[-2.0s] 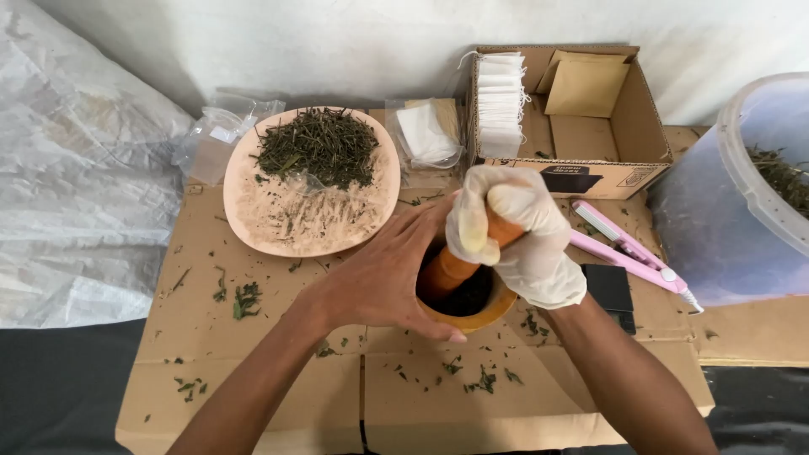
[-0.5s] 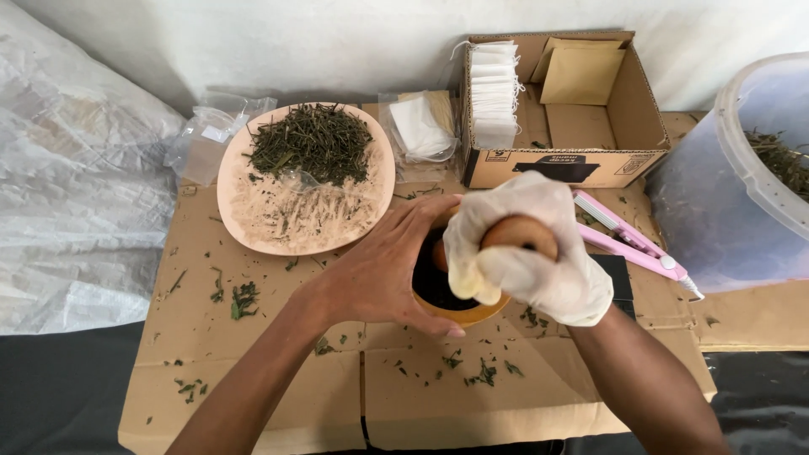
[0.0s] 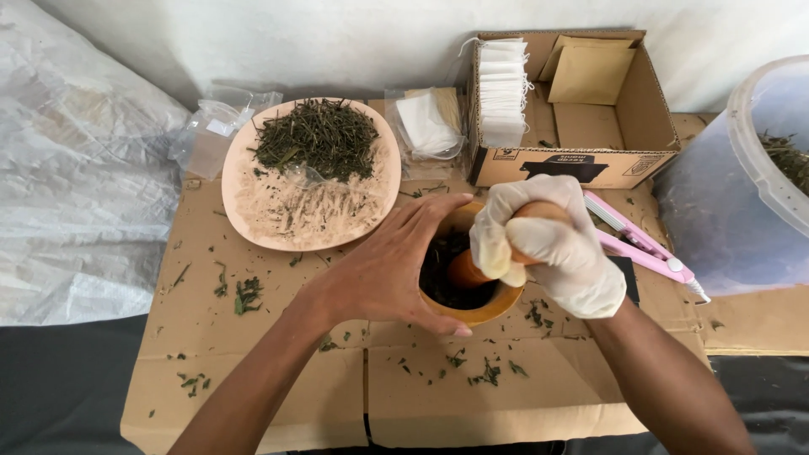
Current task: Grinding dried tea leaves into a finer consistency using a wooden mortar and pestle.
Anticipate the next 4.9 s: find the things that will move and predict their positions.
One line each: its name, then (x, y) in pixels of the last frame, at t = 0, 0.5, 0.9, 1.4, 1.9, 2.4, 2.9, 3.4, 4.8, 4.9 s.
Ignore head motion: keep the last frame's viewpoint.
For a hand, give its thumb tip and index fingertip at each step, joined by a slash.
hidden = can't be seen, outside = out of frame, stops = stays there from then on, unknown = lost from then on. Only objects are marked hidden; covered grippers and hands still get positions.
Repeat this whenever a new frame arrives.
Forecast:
wooden pestle: (503, 246) (512, 245) (493, 241) (502, 225) (491, 249) (483, 217) (536, 252) (473, 213) (485, 226) (492, 218)
right hand: (501, 243)/(503, 258) (497, 247)/(489, 275) (511, 210)/(507, 237) (508, 199)/(484, 228) (491, 218)/(494, 238) (485, 152)/(468, 190) (519, 231)/(518, 243) (477, 149)/(475, 174) (472, 182)/(462, 212) (482, 179)/(479, 192)

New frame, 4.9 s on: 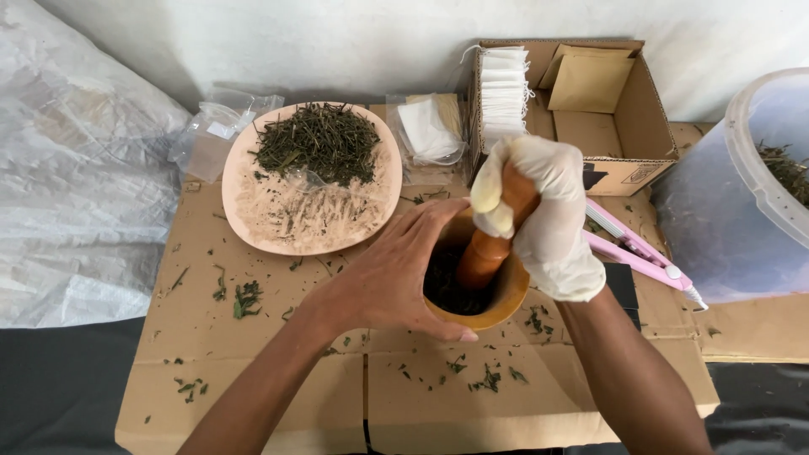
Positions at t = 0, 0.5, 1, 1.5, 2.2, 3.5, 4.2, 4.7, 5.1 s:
wooden pestle: (499, 224) (549, 232) (495, 236) (521, 267) (540, 255) (480, 249) (503, 223) (500, 257) (481, 243)
right hand: (490, 184)/(487, 197) (564, 203)/(623, 224) (503, 189)/(488, 224) (536, 251)/(525, 272) (551, 230)/(518, 258) (473, 218)/(448, 249) (537, 164)/(489, 199) (511, 215)/(505, 241) (480, 204)/(451, 236)

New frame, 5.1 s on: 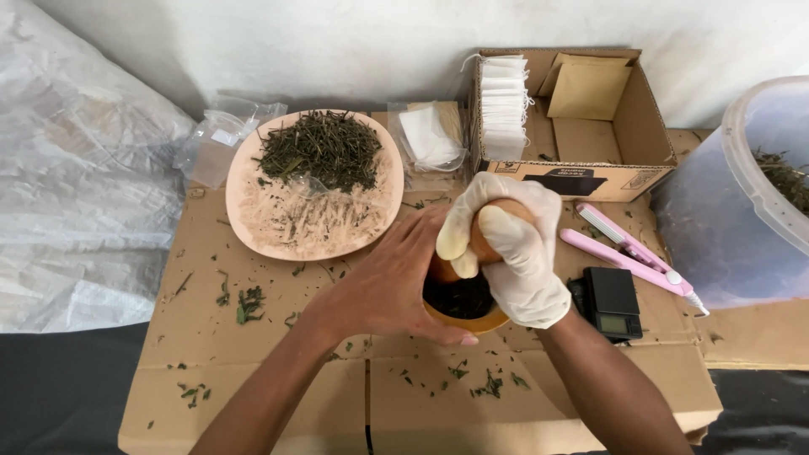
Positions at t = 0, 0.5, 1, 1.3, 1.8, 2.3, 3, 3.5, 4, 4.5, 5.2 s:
wooden pestle: (478, 246) (503, 252) (499, 243) (509, 259) (509, 268) (461, 283) (490, 251) (489, 280) (532, 255) (499, 252) (499, 243)
right hand: (476, 208)/(449, 240) (493, 248)/(470, 262) (520, 217)/(510, 222) (501, 213)/(493, 249) (530, 283)/(572, 271) (396, 267)/(421, 308) (541, 164)/(485, 213) (456, 335)/(454, 272) (510, 216)/(531, 229) (473, 242)/(498, 240) (509, 218)/(520, 211)

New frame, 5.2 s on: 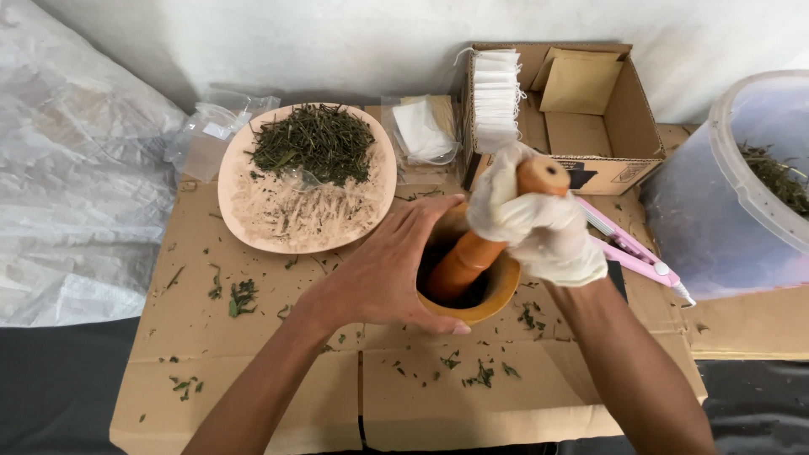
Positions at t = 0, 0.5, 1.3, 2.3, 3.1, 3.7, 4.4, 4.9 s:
wooden pestle: (492, 234) (490, 246) (483, 230) (469, 228) (464, 228) (452, 238) (463, 243) (470, 254)
left hand: (468, 337)/(463, 202) (473, 340)/(468, 206) (469, 336)/(462, 203) (471, 336)/(462, 218) (469, 338)/(464, 208) (468, 334)/(477, 220) (473, 339)/(467, 203) (461, 344)/(468, 209)
right hand: (501, 209)/(513, 203) (450, 245)/(466, 250) (454, 247)/(460, 237) (444, 238)/(449, 231) (417, 226)/(442, 210) (410, 271)/(442, 257) (429, 231)/(441, 236) (412, 268)/(436, 267)

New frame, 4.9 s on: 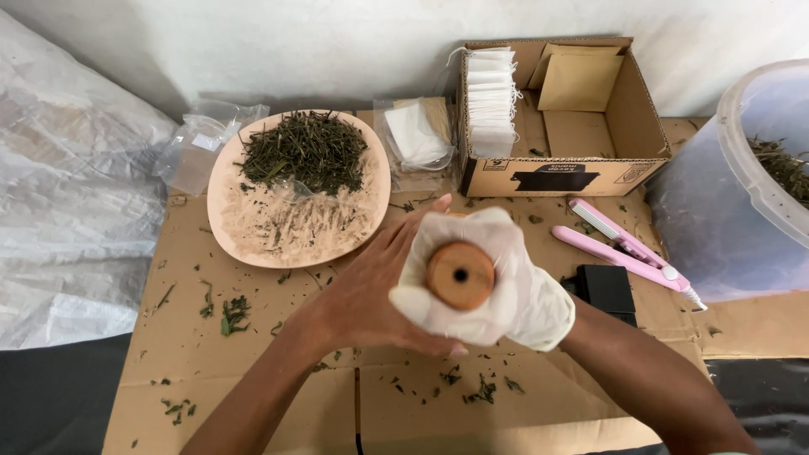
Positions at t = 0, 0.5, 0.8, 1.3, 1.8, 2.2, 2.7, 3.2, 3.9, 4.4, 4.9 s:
wooden pestle: (460, 276) (450, 247) (470, 287) (462, 256) (465, 271) (520, 261) (478, 250) (477, 249) (489, 249) (477, 236) (476, 239)
left hand: (458, 364)/(460, 220) (465, 357)/(458, 220) (463, 361)/(446, 199) (466, 357)/(454, 220) (486, 346)/(456, 207) (459, 347)/(463, 200) (468, 344)/(452, 202) (466, 348)/(455, 211) (468, 344)/(452, 205) (469, 346)/(452, 200) (464, 347)/(458, 226)
right hand: (398, 293)/(425, 290) (402, 231)/(426, 235) (410, 296)/(438, 291) (432, 242)/(444, 236) (398, 273)/(427, 269) (467, 236)/(501, 239) (459, 246)/(471, 235) (410, 252)/(440, 231) (424, 237)/(460, 234) (457, 187)/(482, 182) (413, 222)/(443, 213)

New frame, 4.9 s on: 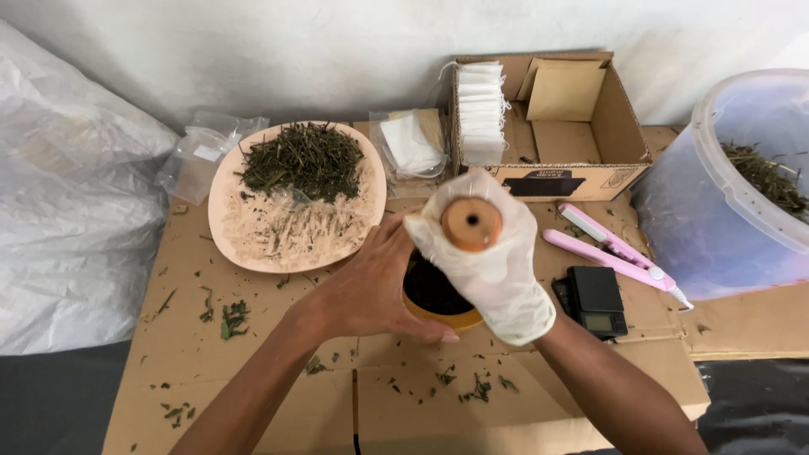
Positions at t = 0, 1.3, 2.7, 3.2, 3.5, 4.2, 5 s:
wooden pestle: (464, 236) (476, 237) (467, 218) (460, 226) (444, 232) (475, 245) (494, 259)
left hand: (456, 342)/(449, 228) (459, 343)/(439, 204) (460, 341)/(430, 209) (461, 340)/(440, 203) (458, 342)/(449, 214) (461, 342)/(450, 204) (460, 343)/(450, 205)
right hand: (405, 221)/(433, 213) (460, 236)/(480, 219) (423, 230)/(444, 199) (439, 205)/(464, 196) (406, 262)/(419, 241) (445, 224)/(460, 224) (450, 241)/(475, 241)

